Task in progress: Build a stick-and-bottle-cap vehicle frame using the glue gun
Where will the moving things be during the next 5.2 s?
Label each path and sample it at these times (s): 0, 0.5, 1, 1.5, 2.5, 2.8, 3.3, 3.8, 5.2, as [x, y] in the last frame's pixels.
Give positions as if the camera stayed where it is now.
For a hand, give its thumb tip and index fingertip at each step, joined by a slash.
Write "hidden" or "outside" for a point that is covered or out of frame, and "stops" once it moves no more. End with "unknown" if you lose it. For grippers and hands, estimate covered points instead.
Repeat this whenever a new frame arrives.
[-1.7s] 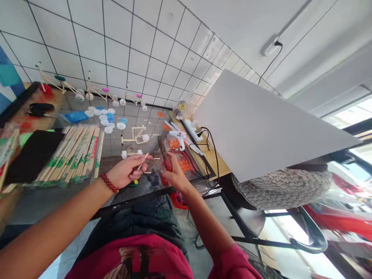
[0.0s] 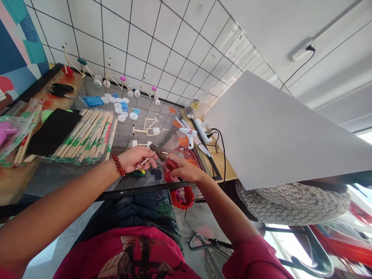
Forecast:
red-handled pliers: [163, 157] [165, 156] [162, 158] [158, 154] [173, 154] [173, 156] [175, 168] stops
short wooden stick: [148, 159] [145, 163] hidden hidden [148, 151] [147, 148] [148, 145] [150, 142] [139, 144]
left hand: [157, 155]/[156, 158] [160, 154]/[158, 158] [158, 149]/[153, 160] [156, 146]/[149, 153] [155, 147]/[156, 140] [155, 145]/[153, 142] [154, 146]/[148, 144] [156, 144]/[147, 146] [141, 134]/[138, 135]
right hand: [172, 176]/[162, 165] [172, 170]/[168, 164] [168, 172]/[165, 166] [162, 167]/[161, 160] [179, 154]/[180, 155] [177, 156]/[178, 159] [157, 144]/[153, 141] [153, 144]/[149, 147] [147, 146]/[144, 146]

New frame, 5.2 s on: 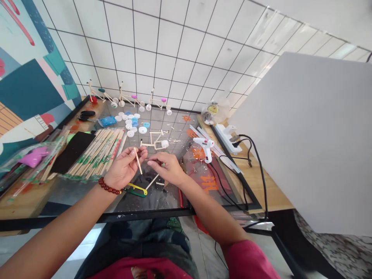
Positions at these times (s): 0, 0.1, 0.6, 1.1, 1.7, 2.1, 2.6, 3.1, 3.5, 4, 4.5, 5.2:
short wooden stick: [138, 161] [140, 159] [155, 168] [151, 159] [147, 158] [137, 157] [159, 173] [165, 164] [171, 157] [161, 150] [152, 159] [151, 160]
short wooden stick: [152, 182] [152, 182] [152, 182] [151, 161] [146, 160] [135, 159] [156, 186] [148, 181] [155, 183] stops
left hand: [141, 150]/[137, 152] [144, 151]/[139, 152] [132, 147]/[129, 148] [137, 170]/[133, 166] [152, 156]/[148, 155] [139, 154]/[137, 152] [162, 178]/[162, 182] [158, 177]/[155, 178] [148, 164]/[145, 160] [144, 159]/[144, 156] [149, 160]/[151, 156] [147, 163]/[149, 163]
right hand: [147, 164]/[146, 163] [140, 171]/[143, 169] [163, 169]/[162, 171] [155, 165]/[156, 168] [151, 170]/[152, 171] [156, 163]/[158, 166] [156, 167]/[157, 167] [164, 150]/[166, 154] [167, 150]/[162, 149] [165, 153]/[155, 150] [156, 160]/[156, 161] [155, 160]/[154, 161]

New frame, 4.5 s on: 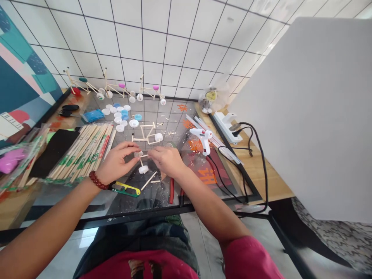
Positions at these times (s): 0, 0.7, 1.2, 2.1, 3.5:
short wooden stick: [144, 156] [143, 156] [143, 159] [149, 154] [150, 148]
left hand: [140, 157]/[143, 152] [138, 160]/[141, 160] [139, 162]/[140, 163] [136, 157]/[136, 159] [141, 156]/[143, 152]
right hand: [149, 156]/[149, 157] [147, 156]/[147, 158] [148, 159]/[147, 160] [157, 152]/[152, 151] [159, 144]/[157, 143]

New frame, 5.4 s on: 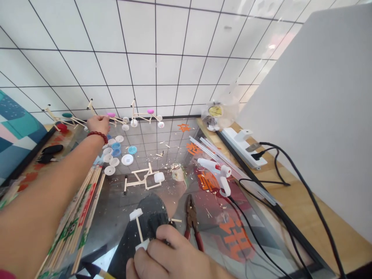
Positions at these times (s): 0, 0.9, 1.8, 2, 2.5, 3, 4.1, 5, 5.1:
red-handled pliers: [192, 221] [186, 212] [200, 217] [195, 226] [194, 225] [177, 231] [173, 211] [159, 215] [161, 214]
short wooden stick: hidden [128, 253] [124, 249] [127, 243] [127, 247] [131, 273] [128, 261] [143, 241] [144, 239]
right hand: [136, 257]/[135, 260] [188, 263]/[197, 253] outside outside outside outside [186, 262]/[180, 232] [172, 265]/[168, 250] [173, 263]/[169, 249]

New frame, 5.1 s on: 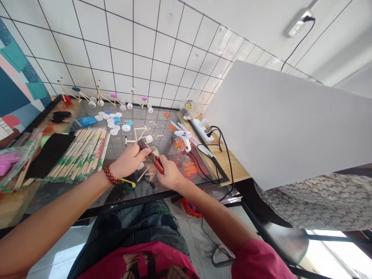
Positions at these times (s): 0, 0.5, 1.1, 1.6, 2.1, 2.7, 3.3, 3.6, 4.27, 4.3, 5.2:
red-handled pliers: [151, 156] [169, 149] [172, 153] [172, 156] [178, 156] stops
short wooden stick: [147, 147] [151, 144] [140, 151] [132, 150] [149, 147] [142, 151] [144, 158] [145, 156] [145, 155] [145, 155] [149, 139]
stick axle with two white bottle caps: [140, 164] [140, 164] [140, 164] [140, 164] [140, 164] [136, 159] [134, 156] [133, 154] [135, 146] stops
left hand: [151, 149]/[149, 153] [159, 137]/[156, 143] [146, 148]/[150, 140] [135, 143]/[135, 150] [142, 148]/[141, 145] [140, 168]/[131, 144] [134, 167]/[131, 145] [132, 167]/[129, 146] [81, 144]/[79, 150] [83, 145]/[80, 151] [118, 136]/[117, 139]
right hand: [158, 172]/[156, 166] [171, 161]/[172, 156] [171, 161]/[179, 155] [171, 162]/[178, 156] [150, 157]/[151, 151] [142, 151]/[145, 152] [148, 159]/[149, 161] [149, 156]/[149, 156] [149, 154]/[148, 155] [149, 154]/[148, 155] [154, 143]/[153, 145]

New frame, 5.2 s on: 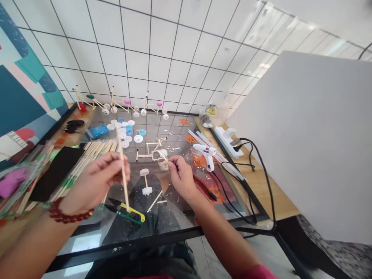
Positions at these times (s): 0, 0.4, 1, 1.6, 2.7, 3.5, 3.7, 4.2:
short wooden stick: [163, 157] [162, 167] [161, 168] [160, 169] [158, 191] [155, 184] [156, 197] [168, 216]
long wooden chopstick: [123, 170] [155, 190] [155, 194] [159, 195] [171, 213] [173, 196] [177, 209] [181, 192]
left hand: [126, 160]/[125, 162] [161, 185]/[160, 181] [163, 186]/[160, 183] [165, 192]/[160, 190] [156, 181]/[157, 181] [150, 177]/[148, 178] [151, 197]/[154, 186] [174, 231]/[170, 242]
right hand: [169, 163]/[168, 165] [162, 170]/[163, 174] [161, 171]/[161, 174] [158, 174]/[157, 178] [156, 195]/[159, 197] [157, 189]/[166, 197] [156, 204]/[167, 209] [211, 199]/[204, 200]

